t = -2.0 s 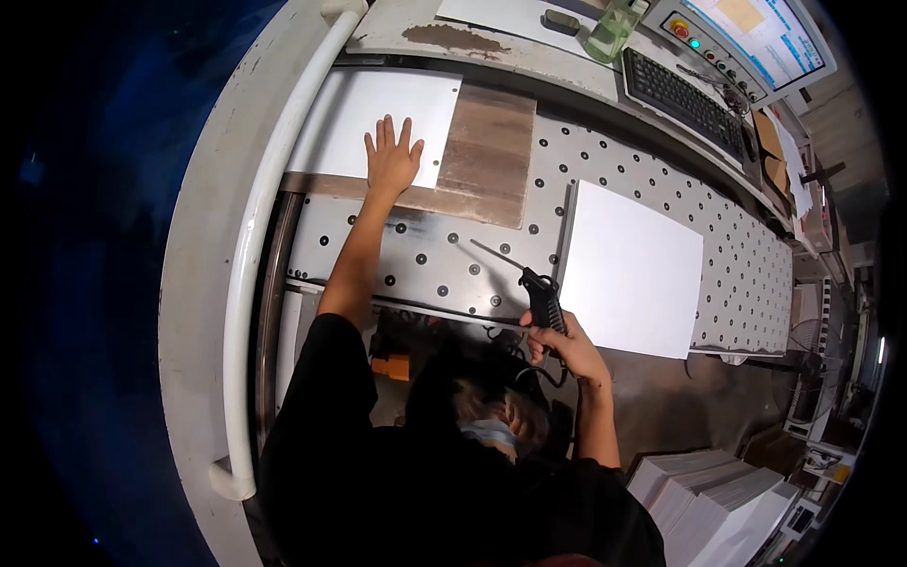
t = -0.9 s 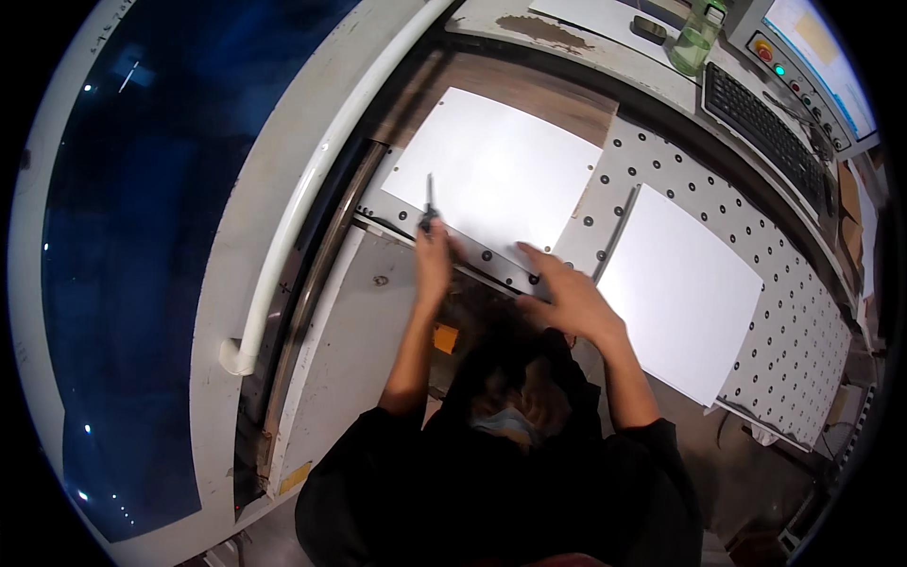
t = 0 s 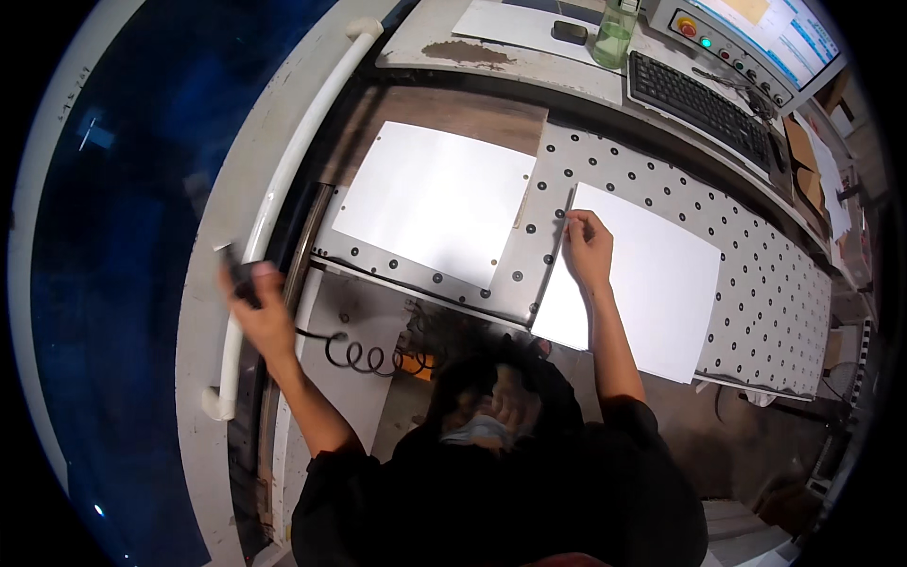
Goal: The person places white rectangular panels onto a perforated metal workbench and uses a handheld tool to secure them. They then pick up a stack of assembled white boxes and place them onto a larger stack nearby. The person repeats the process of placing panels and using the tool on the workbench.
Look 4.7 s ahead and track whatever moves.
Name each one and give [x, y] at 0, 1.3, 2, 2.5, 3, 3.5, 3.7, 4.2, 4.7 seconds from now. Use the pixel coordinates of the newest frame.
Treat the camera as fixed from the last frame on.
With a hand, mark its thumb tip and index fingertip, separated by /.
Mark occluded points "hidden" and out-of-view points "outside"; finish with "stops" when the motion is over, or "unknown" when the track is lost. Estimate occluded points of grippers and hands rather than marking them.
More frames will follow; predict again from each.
black air blow gun: [244, 281] [231, 337] stops
white rectangular panel: [435, 198] [451, 193] [691, 311] [749, 321] stops
white rectangular panel: [638, 281] [638, 281] [638, 281] [638, 281] [638, 281] [624, 274] [582, 254] [400, 170] [390, 135]
brown wooden board: [446, 113] [446, 113] [446, 113] [446, 113] [437, 146] [406, 145] [400, 145] [430, 143] [430, 143]
left hand: [265, 266]/[241, 260] [368, 210]/[357, 194] [534, 304]/[538, 274] [470, 228]/[460, 197] [432, 203]/[402, 180] [393, 192]/[366, 171] [392, 192]/[367, 172] [368, 223]/[332, 219] [400, 183]/[357, 182]
right hand: [573, 220]/[565, 216] [477, 261]/[499, 239] [621, 319]/[659, 301] [705, 311]/[724, 301] [682, 316]/[701, 303] [678, 315]/[696, 303] [649, 292]/[666, 283] [474, 268]/[490, 236] [470, 288]/[485, 243]

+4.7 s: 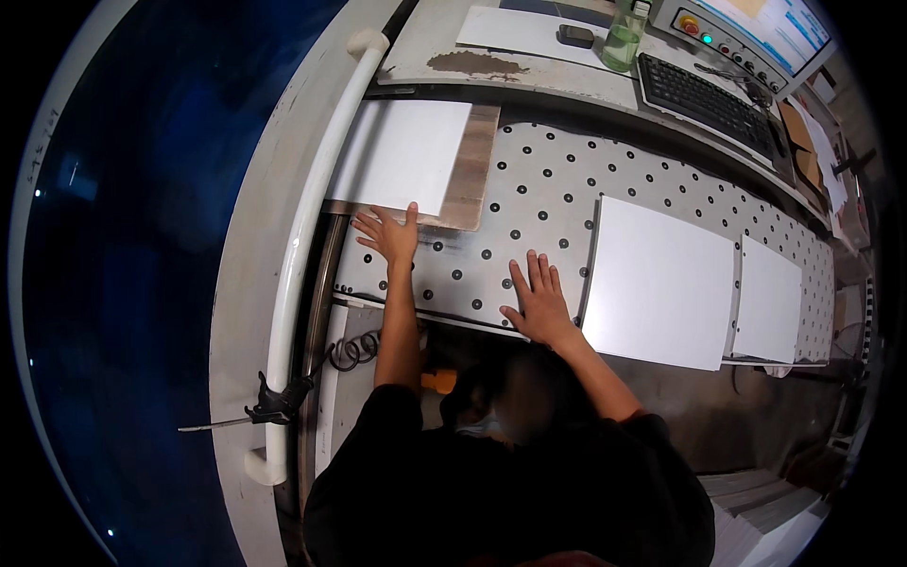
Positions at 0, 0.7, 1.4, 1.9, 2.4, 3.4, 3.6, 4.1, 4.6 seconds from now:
white rectangular panel: [398, 156] [378, 145] [380, 141] [390, 132] [385, 129] [372, 167] stops
left hand: [416, 206]/[368, 209] [379, 192]/[336, 196] [371, 202]/[332, 205] [373, 201]/[335, 206] [377, 198]/[338, 203] [398, 232]/[372, 216] [406, 271]/[386, 251] [426, 297]/[402, 276] [450, 293]/[429, 267]
right hand: [505, 308]/[515, 262] [498, 292]/[507, 245] [469, 241]/[470, 203] [404, 230]/[398, 194] [405, 229]/[399, 195] [441, 296]/[432, 272] [440, 297]/[431, 273] [438, 297]/[432, 274] [448, 338]/[432, 306]

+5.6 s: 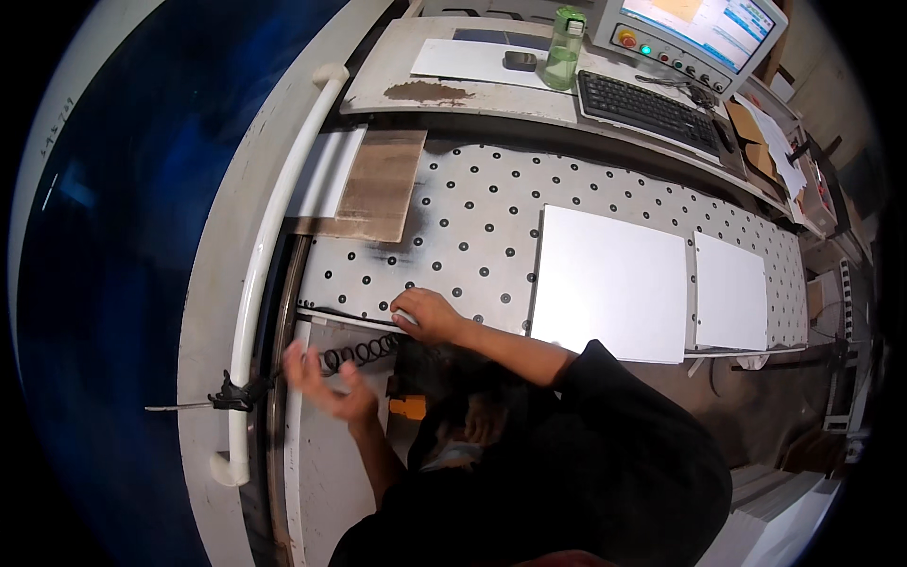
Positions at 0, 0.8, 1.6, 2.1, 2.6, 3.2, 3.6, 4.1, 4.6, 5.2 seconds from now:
black air blow gun: [235, 395] [333, 338] [493, 341] [501, 353] [501, 357] [476, 350] [526, 295] [576, 294] [536, 310] [529, 248]
white rectangular panel: [323, 173] [323, 173] [323, 173] [323, 173] [323, 173] [323, 173] [323, 173] [323, 173] [368, 182] [397, 225]
left hand: [343, 363]/[307, 346] [345, 335]/[338, 306] [489, 357]/[496, 326] [496, 366]/[505, 337] [502, 371]/[513, 348] [496, 357]/[490, 373] [527, 320]/[530, 277] [438, 212]/[414, 187] [413, 205]/[399, 186] [449, 264]/[437, 239]
right hand: [396, 317]/[396, 311] [786, 429]/[774, 436] unknown

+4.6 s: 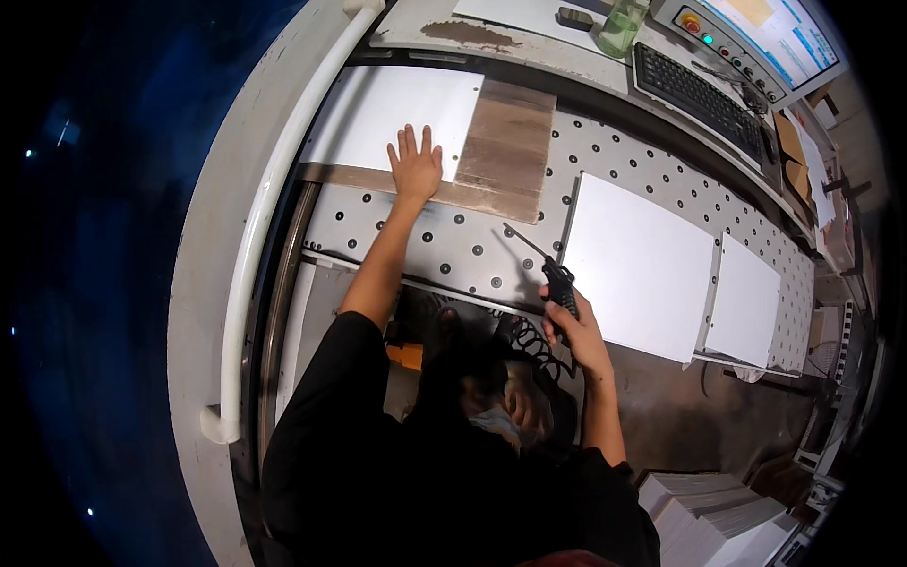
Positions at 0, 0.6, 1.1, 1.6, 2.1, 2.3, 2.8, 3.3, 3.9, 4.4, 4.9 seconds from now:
black air blow gun: [560, 283] [561, 216] [664, 329] [492, 249] [324, 220] [336, 162] [506, 336] [226, 303] [229, 375] stops
white rectangular panel: [395, 122] [425, 172] [423, 174] [420, 175] [420, 175] [420, 175] [420, 175] [420, 175] [420, 175] [429, 165] [482, 191]
left hand: [439, 151]/[425, 129] [472, 219]/[462, 190] [473, 237]/[465, 207] [509, 269]/[500, 240] [330, 213]/[339, 222] [346, 158]/[350, 169] [501, 352]/[510, 343] [261, 282]/[226, 259] [232, 378]/[187, 408] [358, 196]/[329, 175] [386, 244]/[369, 219]
right hand: [551, 303]/[542, 294] [545, 238]/[544, 236] [650, 347]/[645, 335] [494, 292]/[500, 235] [569, 229]/[569, 210] [601, 222]/[595, 216] [597, 223]/[590, 220] [595, 225]/[588, 222] [594, 225]/[587, 223] [449, 265]/[478, 224] [535, 256]/[544, 241]

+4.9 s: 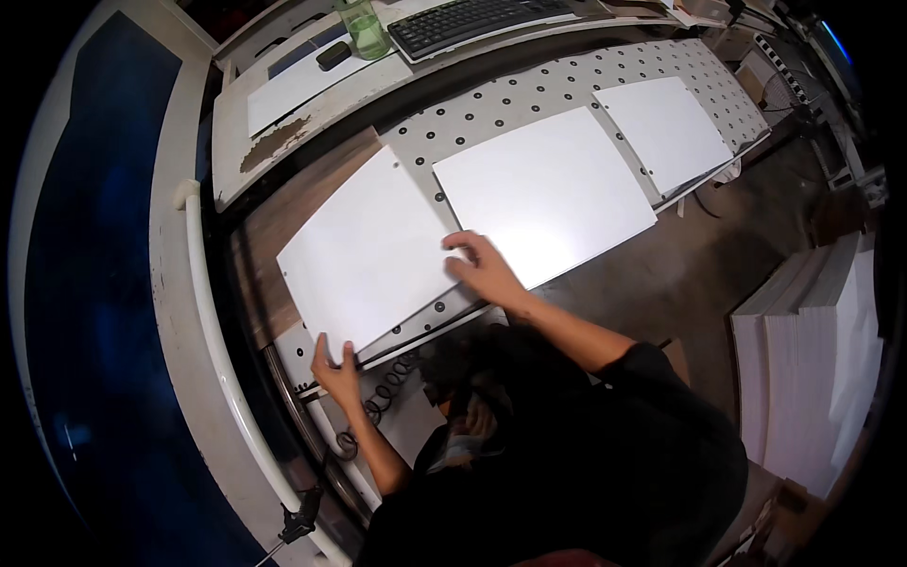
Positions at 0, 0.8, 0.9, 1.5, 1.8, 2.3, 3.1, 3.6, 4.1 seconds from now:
white rectangular panel: [368, 252] [636, 162] [637, 160] [670, 131] stops
white rectangular panel: [548, 194] [548, 194] [548, 194] [548, 194] [548, 194] [548, 194] [548, 194] [516, 200] [390, 238]
brown wooden board: [291, 213] [291, 213] [291, 213] [291, 213] [291, 213] [291, 213] [316, 236] [295, 249] [288, 250]
left hand: [348, 343]/[322, 336] [467, 306]/[452, 279] [466, 307]/[451, 281] [455, 313]/[444, 289] [455, 310]/[446, 288] [456, 308]/[447, 286] [348, 272]/[307, 282] [299, 296]/[268, 304] [287, 295]/[265, 304]
right hand: [447, 264]/[447, 244] [588, 203]/[594, 172] [592, 196]/[598, 165] [625, 139]/[638, 122] [622, 138]/[634, 120] [621, 141]/[631, 118] [606, 161]/[617, 143] [599, 167]/[608, 149] [477, 191]/[486, 167]

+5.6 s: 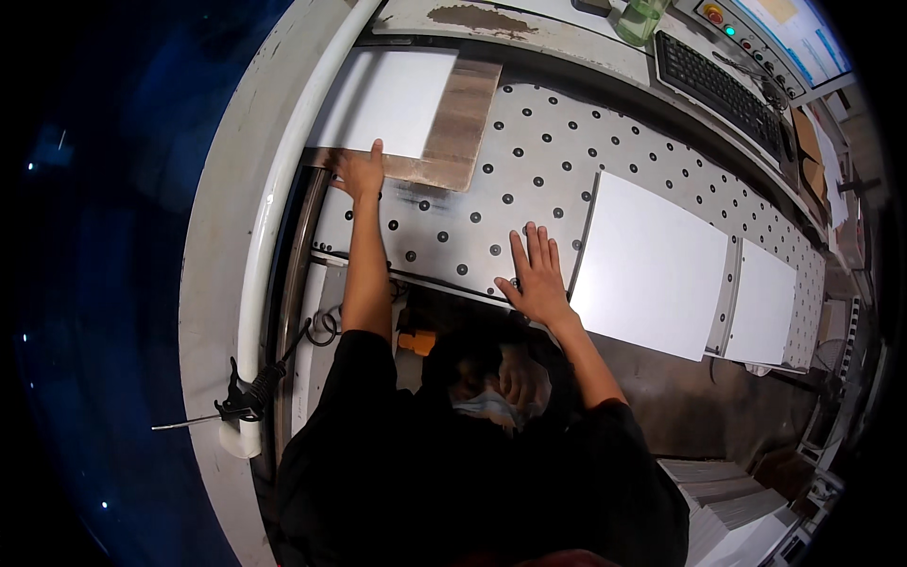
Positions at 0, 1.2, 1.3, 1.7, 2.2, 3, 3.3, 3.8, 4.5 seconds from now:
white rectangular panel: [383, 102] [371, 99] [371, 101] [367, 97] [367, 95] [371, 90] [371, 90] [367, 102] [355, 110]
left hand: [380, 143]/[336, 146] [371, 147]/[326, 146] [370, 147]/[326, 147] [364, 150]/[321, 152] [360, 154]/[322, 156] [363, 154]/[323, 156] [367, 152]/[326, 154] [368, 146]/[330, 144] [443, 325]/[432, 306]

